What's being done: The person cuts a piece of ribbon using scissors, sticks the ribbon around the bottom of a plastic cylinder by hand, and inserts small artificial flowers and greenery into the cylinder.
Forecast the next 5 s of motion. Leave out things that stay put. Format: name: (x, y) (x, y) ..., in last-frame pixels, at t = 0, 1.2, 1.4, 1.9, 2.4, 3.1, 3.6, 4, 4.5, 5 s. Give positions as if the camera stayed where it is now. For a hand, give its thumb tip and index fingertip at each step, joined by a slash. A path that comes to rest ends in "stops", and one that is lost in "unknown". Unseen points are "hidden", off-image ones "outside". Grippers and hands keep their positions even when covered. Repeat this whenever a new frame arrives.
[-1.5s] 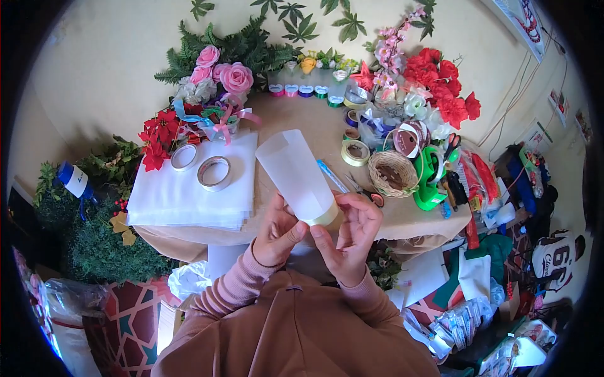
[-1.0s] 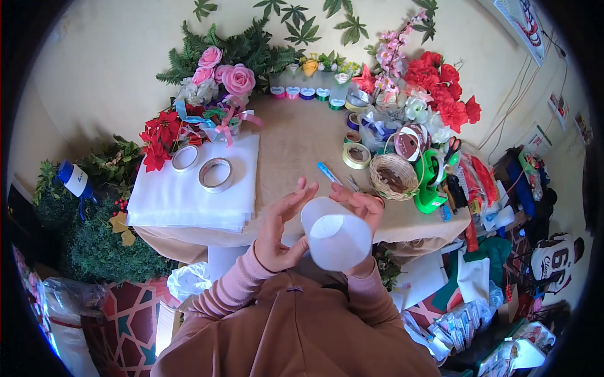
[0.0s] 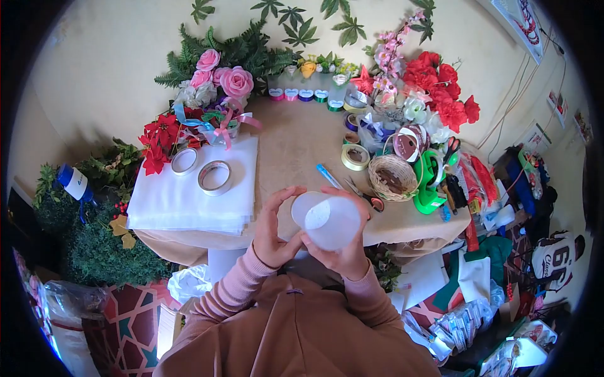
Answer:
frosted plastic cylinder with ribbon band: (327, 221) (332, 182) (322, 174) (306, 178) (306, 173) (310, 175) (309, 174) (310, 176) (328, 161) (328, 161)
left hand: (309, 232)/(291, 189) (308, 223)/(297, 197) (304, 214)/(296, 197) (310, 220)/(296, 190) (308, 201)/(294, 172) (312, 204)/(297, 171) (313, 204)/(295, 169) (310, 204)/(294, 165) (302, 200)/(284, 162) (304, 197)/(289, 162)
right hand: (305, 243)/(340, 195) (323, 215)/(345, 181) (334, 206)/(345, 181) (321, 212)/(341, 180) (357, 223)/(358, 205) (424, 150)/(421, 142) (450, 199)/(451, 188) (445, 274)/(444, 280) (390, 320)/(388, 322) (374, 316)/(371, 318)

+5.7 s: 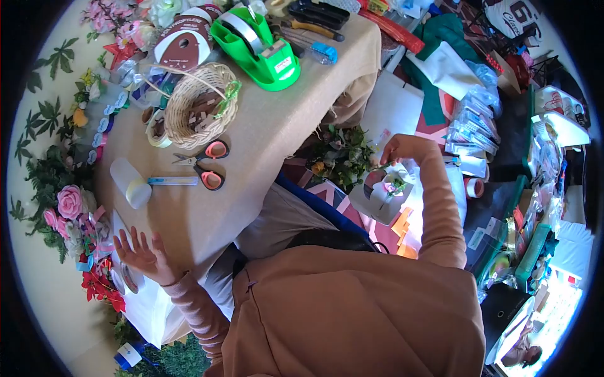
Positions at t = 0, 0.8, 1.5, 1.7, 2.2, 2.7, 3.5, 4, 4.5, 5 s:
frosted plastic cylinder with ribbon band: (130, 183) (130, 183) (130, 183) (130, 183) hidden hidden hidden (213, 346) (139, 288) (146, 253)
pale artificial rose sprig with greenery: (388, 173) (232, 232) (203, 214) (184, 220) (172, 260) (172, 301) (166, 311) (168, 298) (170, 246) (148, 205)
left hand: (152, 234)/(117, 236) (256, 264)/(260, 237) (223, 270)/(214, 243) (211, 269)/(197, 245) (206, 285)/(194, 273) (196, 310)/(186, 304) (239, 310)/(229, 309) (215, 349)/(210, 347) (119, 328)/(118, 327) (120, 289)/(119, 285)
right hand: (392, 161)/(384, 164) (265, 224)/(235, 254) (253, 258)/(212, 172) (274, 292)/(194, 219) (173, 302)/(147, 259) (176, 318)/(156, 304) (157, 310)/(146, 294) (162, 296)/(151, 282) (161, 242)/(153, 226) (140, 198)/(141, 183)

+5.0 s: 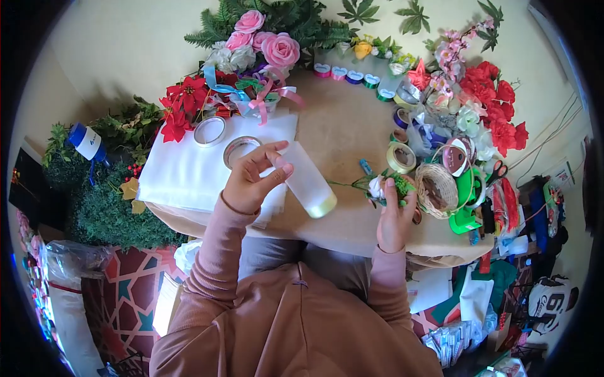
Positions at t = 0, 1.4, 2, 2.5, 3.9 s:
frosted plastic cylinder with ribbon band: (306, 180) (334, 197) (331, 195) (331, 180) (331, 155)
pale artificial rose sprig with greenery: (382, 187) (443, 202) (349, 186) (348, 179) (338, 177)
left hand: (289, 170)/(285, 166) (327, 210)/(311, 165) (333, 214)/(311, 166) (324, 229)/(313, 174) (324, 219)/(310, 171)
right hand: (392, 182)/(397, 176) (468, 199)/(473, 182) (353, 192)/(344, 171) (353, 187)/(343, 164) (342, 180)/(335, 163)

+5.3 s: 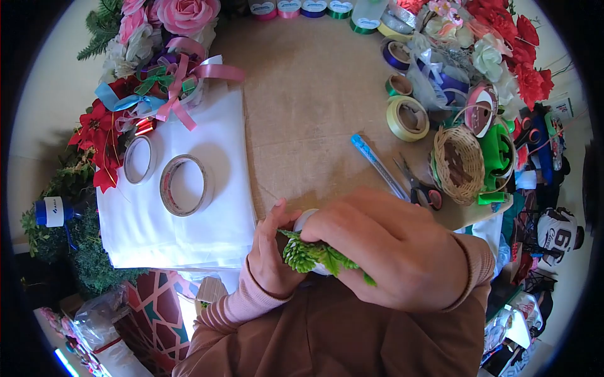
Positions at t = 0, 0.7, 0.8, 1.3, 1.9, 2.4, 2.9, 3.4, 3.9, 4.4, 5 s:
frosted plastic cylinder with ribbon band: (309, 231) (313, 235) (315, 235) (316, 233) (317, 236) (318, 230) (318, 233) (347, 268) (374, 284) (375, 288) (379, 303)
pale artificial rose sprig with greenery: (316, 254) (317, 280) (314, 286) (316, 279) (326, 270) (328, 286) (328, 275) (443, 229) (440, 235) (441, 240) (436, 260)
left hand: (322, 244)/(268, 209) (323, 247)/(289, 209) (323, 248)/(286, 207) (326, 254)/(282, 206) (325, 254)/(289, 212) (326, 250)/(289, 208) (324, 254)/(290, 207) (323, 304)/(255, 251) (346, 351)/(292, 339) (345, 356)/(315, 351) (349, 358)/(289, 355)
right hand: (334, 259)/(309, 235) (319, 294)/(278, 273) (316, 305)/(285, 280) (309, 281)/(293, 268) (331, 266)/(309, 272) (342, 292)/(292, 286) (329, 279)/(323, 275) (436, 238)/(439, 223) (425, 240)/(431, 221) (425, 248)/(434, 229) (419, 265)/(433, 248)

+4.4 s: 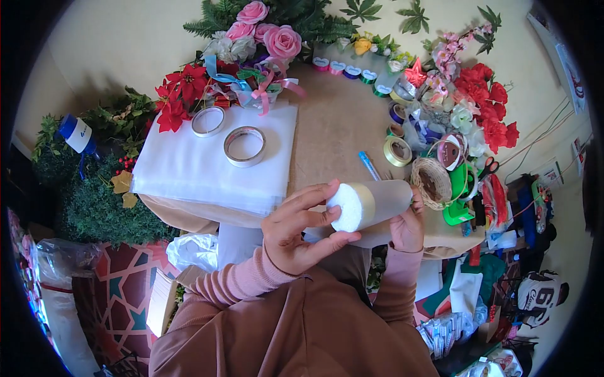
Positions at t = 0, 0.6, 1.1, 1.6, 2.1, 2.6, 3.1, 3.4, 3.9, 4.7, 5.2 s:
pale artificial rose sprig with greenery: (412, 199) (408, 202) (406, 201) (410, 201) (411, 200) (414, 200) (418, 200) (421, 201) (421, 198) (423, 197) (417, 178)
left hand: (351, 240)/(336, 213) (353, 246)/(322, 203) (350, 238)/(315, 197) (349, 236)/(330, 214) (348, 236)/(331, 220) (349, 241)/(319, 202) (347, 247)/(318, 186) (342, 235)/(335, 190) (341, 235)/(338, 196) unknown
right hand: (401, 203)/(406, 191) (397, 204)/(405, 194) (399, 204)/(404, 193) (401, 205)/(407, 192) (402, 203)/(408, 191) (403, 202)/(407, 191) (407, 202)/(413, 190) (410, 202)/(415, 193) (411, 199)/(417, 189) (410, 200)/(416, 189) (411, 182)/(410, 167)

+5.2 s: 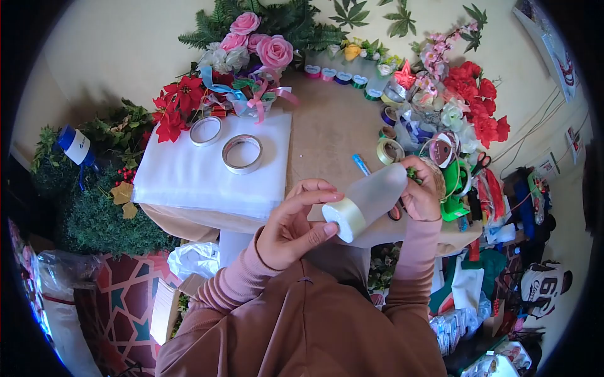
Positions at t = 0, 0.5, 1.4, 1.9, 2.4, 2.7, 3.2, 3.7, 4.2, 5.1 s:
frosted plastic cylinder with ribbon band: (366, 201) (357, 200) (357, 185) (345, 181) (345, 178) (336, 171) (339, 184) (338, 189) (337, 179) (269, 153)
pale artificial rose sprig with greenery: (409, 175) (399, 172) (396, 160) (357, 162) (355, 152) (334, 127) (355, 137) (353, 142) (355, 147) (266, 102)
left hand: (332, 231)/(338, 197) (330, 233)/(338, 212) (338, 226)/(314, 151) (337, 200)/(322, 148) (339, 202)/(326, 153) (343, 203)/(335, 158) (336, 228)/(343, 178) (342, 230)/(342, 175) (345, 211)/(329, 153) (296, 184)/(250, 130)
right hand: (403, 180)/(401, 165) (391, 178)/(389, 163) (397, 166)/(394, 157) (379, 164)/(358, 146) (370, 186)/(373, 166) (379, 179)/(379, 163) (373, 169)/(372, 160) (379, 171)/(380, 167) (389, 176)/(405, 125) (316, 170)/(311, 159)

